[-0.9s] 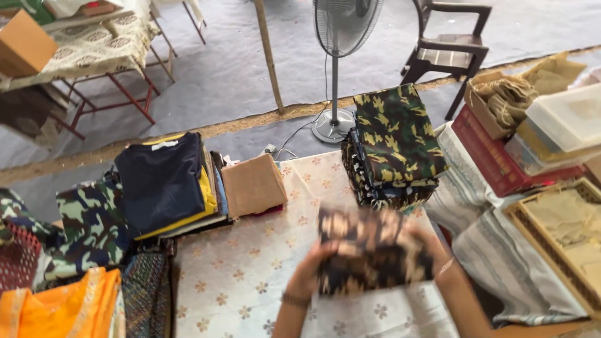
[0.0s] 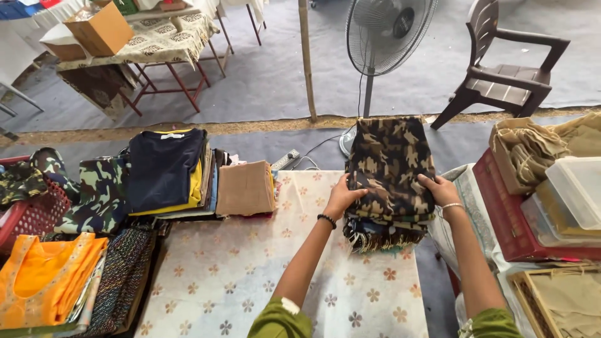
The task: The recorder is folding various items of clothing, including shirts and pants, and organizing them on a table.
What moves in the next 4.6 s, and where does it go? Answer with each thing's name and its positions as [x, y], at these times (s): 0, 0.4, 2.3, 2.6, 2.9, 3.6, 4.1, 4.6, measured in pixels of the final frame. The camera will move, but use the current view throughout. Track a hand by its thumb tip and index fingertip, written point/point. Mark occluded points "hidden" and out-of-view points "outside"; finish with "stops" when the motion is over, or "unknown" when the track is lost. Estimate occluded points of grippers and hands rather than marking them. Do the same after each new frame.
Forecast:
folded brown camouflage garment: [392, 169] [397, 151] stops
black printed t-shirt with pink tag: hidden hidden hidden [154, 274] [268, 266] [237, 265] [246, 298] [257, 277]
left hand: [367, 193]/[361, 179] [295, 273]/[292, 264] unknown
right hand: [420, 178]/[419, 184] [446, 232]/[439, 232] [251, 316]/[262, 297] [249, 311]/[254, 301] [290, 291]/[293, 278] [278, 265]/[280, 259] [281, 298]/[282, 276] [317, 287]/[318, 270]

